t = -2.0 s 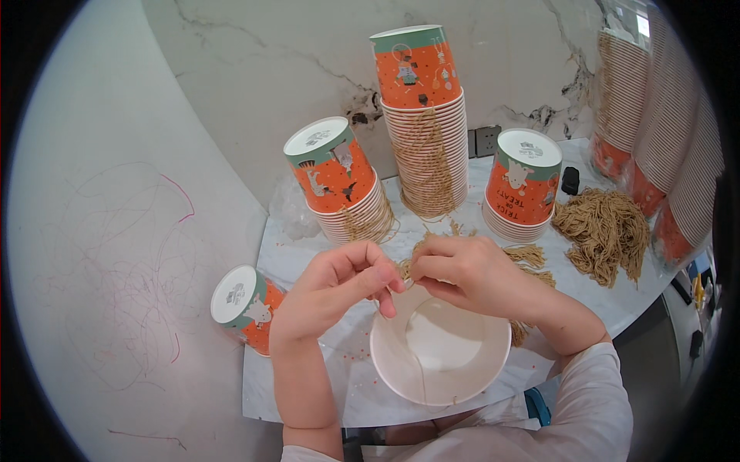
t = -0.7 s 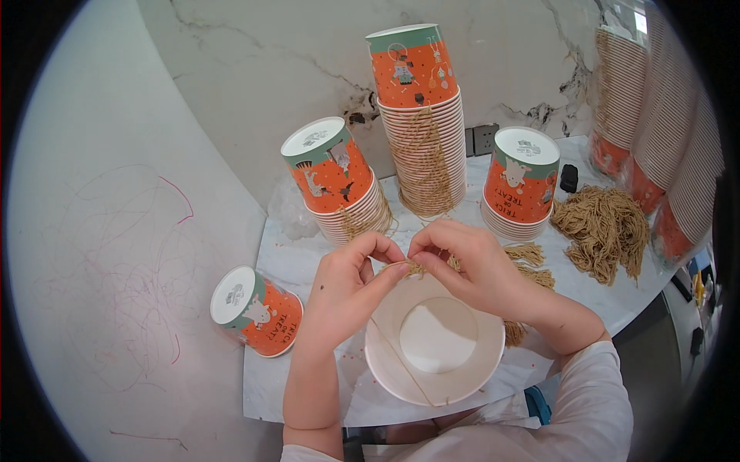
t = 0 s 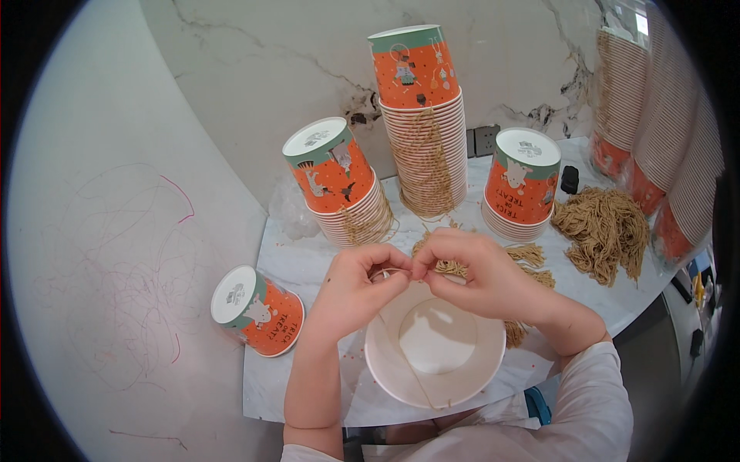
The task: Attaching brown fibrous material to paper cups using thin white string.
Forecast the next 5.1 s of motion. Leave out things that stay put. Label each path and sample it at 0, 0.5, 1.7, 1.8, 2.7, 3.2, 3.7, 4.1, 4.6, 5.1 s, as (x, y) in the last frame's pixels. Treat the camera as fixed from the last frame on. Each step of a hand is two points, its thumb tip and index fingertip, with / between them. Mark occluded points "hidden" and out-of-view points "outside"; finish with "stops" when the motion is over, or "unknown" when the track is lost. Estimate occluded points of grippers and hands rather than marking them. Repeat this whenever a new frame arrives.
orange paper bucket with white interior: (435, 341) (435, 341) (433, 338) (433, 339) (432, 334) (430, 332) (436, 324) stops
thin tan string: (385, 327) (382, 326) (380, 324) (380, 325) (387, 320) (381, 319) (387, 314) stops
left hand: (403, 278)/(409, 268) (408, 273)/(405, 266) (402, 270)/(401, 267) (402, 268)/(399, 264) (411, 253)/(407, 245) (409, 255)/(408, 243) (413, 240)/(407, 233) (415, 244)/(409, 233) (417, 250)/(411, 238) (422, 247)/(415, 237)
right hand: (432, 282)/(424, 273) (415, 297)/(426, 273) (420, 281)/(427, 272) (420, 280)/(424, 271) (428, 265)/(431, 254) (427, 265)/(429, 254) (433, 248)/(433, 238) (437, 246)/(434, 239) (433, 245)/(435, 236) (436, 252)/(434, 239)

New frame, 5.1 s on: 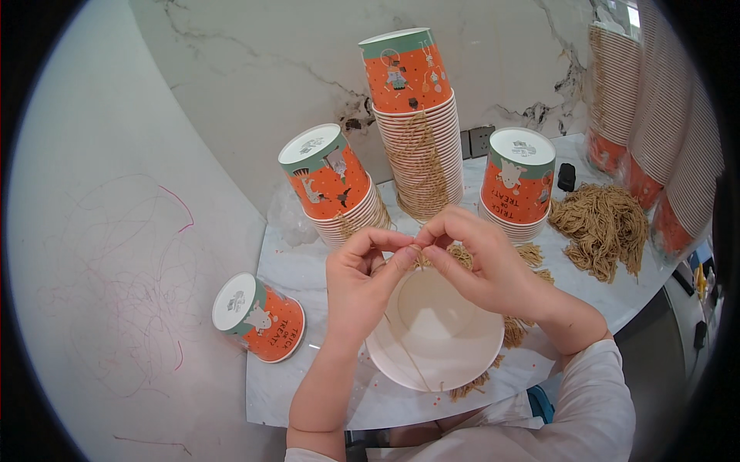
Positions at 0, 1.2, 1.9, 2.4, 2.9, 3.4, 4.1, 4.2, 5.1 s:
thin tan string: (386, 318) (384, 317) (379, 320) (382, 322) (385, 320) (384, 323) (380, 319) (377, 319) (370, 318)
left hand: (417, 251)/(409, 241) (413, 256)/(410, 245) (408, 256)/(405, 246) (415, 254)/(401, 250) (409, 261)/(406, 254) (416, 263)/(408, 257) (403, 258)/(396, 259) (401, 255)/(394, 256) (391, 256)/(386, 256)
right hand: (430, 255)/(428, 242) (428, 251)/(425, 247) (425, 250)/(424, 245) (427, 256)/(427, 247) (424, 242)/(421, 251) (425, 252)/(426, 249) (421, 260)/(424, 254) (418, 266)/(423, 257) (431, 279)/(434, 268)

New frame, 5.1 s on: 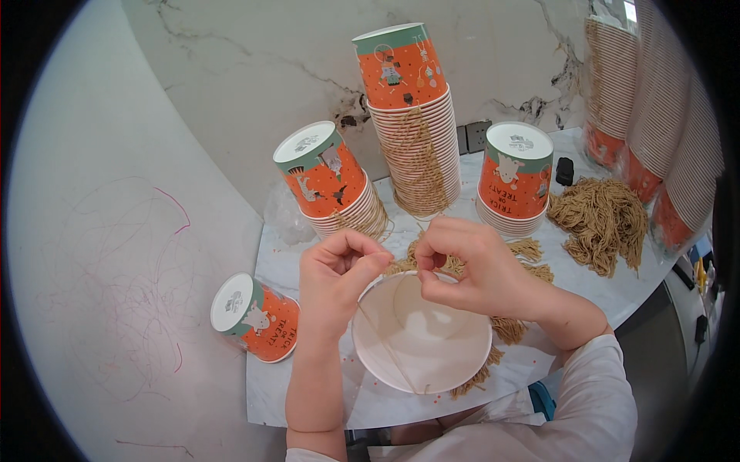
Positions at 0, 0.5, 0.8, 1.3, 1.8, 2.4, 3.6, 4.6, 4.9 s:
orange paper bucket with white interior: (423, 330) (421, 331) (420, 330) (422, 329) (421, 326) (413, 338) (413, 344) (403, 339) (401, 344)
thin tan string: (367, 316) (369, 317) (371, 317) (385, 322) (362, 312) (366, 313) (367, 302) (364, 277) (376, 262)
left hand: (387, 254)/(382, 254) (388, 254)/(387, 254) (393, 256)/(390, 256) (399, 250)/(390, 248) (380, 239)/(378, 237) (395, 258)/(393, 249) (392, 251)/(384, 242) (334, 263)/(323, 249) (362, 253)/(351, 246)
right hand: (428, 276)/(431, 265) (415, 283)/(426, 265) (412, 271)/(422, 253) (416, 276)/(426, 266) (413, 267)/(419, 262) (415, 260)/(413, 258) (410, 260)/(409, 265) (403, 293)/(402, 293) (400, 309)/(400, 303)

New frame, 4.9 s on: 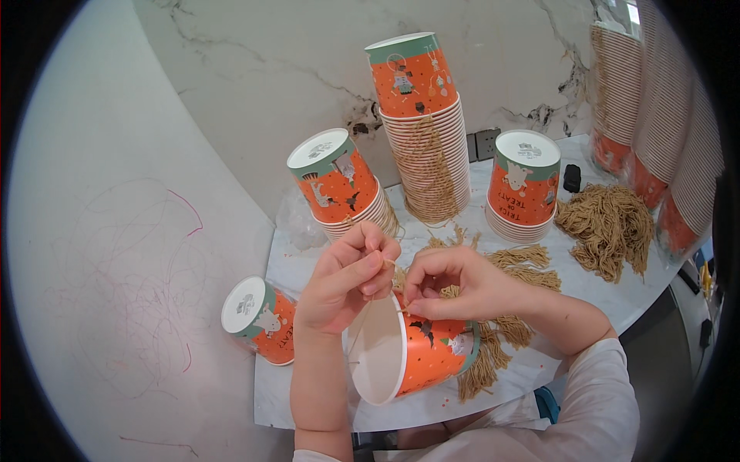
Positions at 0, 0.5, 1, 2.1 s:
orange paper bucket with white interior: (413, 345) (413, 343) (412, 339) (401, 328)
thin tan string: (391, 266) (373, 315) (362, 317) (384, 273)
left hand: (377, 256)/(367, 250) (399, 270)/(399, 238) (387, 265)/(392, 267) (387, 238)/(396, 246)
right hand: (412, 312)/(412, 306) (412, 304)/(409, 298) (412, 298)/(409, 295) (429, 339)/(414, 266)

